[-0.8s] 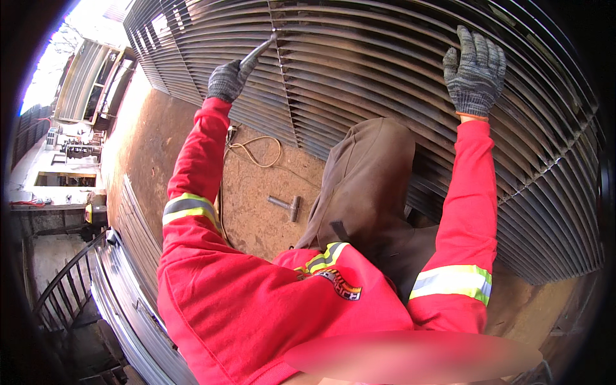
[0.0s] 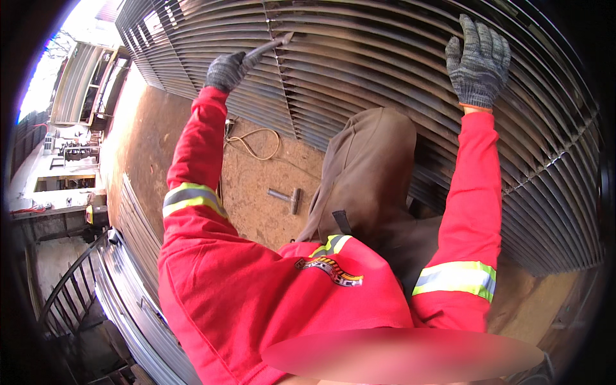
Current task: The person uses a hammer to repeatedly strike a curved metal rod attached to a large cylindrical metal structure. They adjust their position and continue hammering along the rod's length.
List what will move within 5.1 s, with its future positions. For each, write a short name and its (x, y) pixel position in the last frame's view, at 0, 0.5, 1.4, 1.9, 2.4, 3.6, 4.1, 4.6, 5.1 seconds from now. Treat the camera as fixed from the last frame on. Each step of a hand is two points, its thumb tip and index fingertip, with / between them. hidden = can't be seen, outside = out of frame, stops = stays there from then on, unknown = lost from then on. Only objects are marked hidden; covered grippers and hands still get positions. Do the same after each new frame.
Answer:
metal chipping hammer: (268, 47) (259, 58) (272, 84) (271, 68) (273, 68) (261, 47) (264, 64) (329, 142) (328, 137)
left hand: (259, 61)/(244, 62) (251, 70)/(240, 73) (264, 96)/(246, 99) (265, 82)/(247, 87) (263, 81)/(245, 85) (251, 61)/(235, 63) (265, 79)/(254, 85) (322, 156)/(319, 157) (328, 163)/(328, 162)

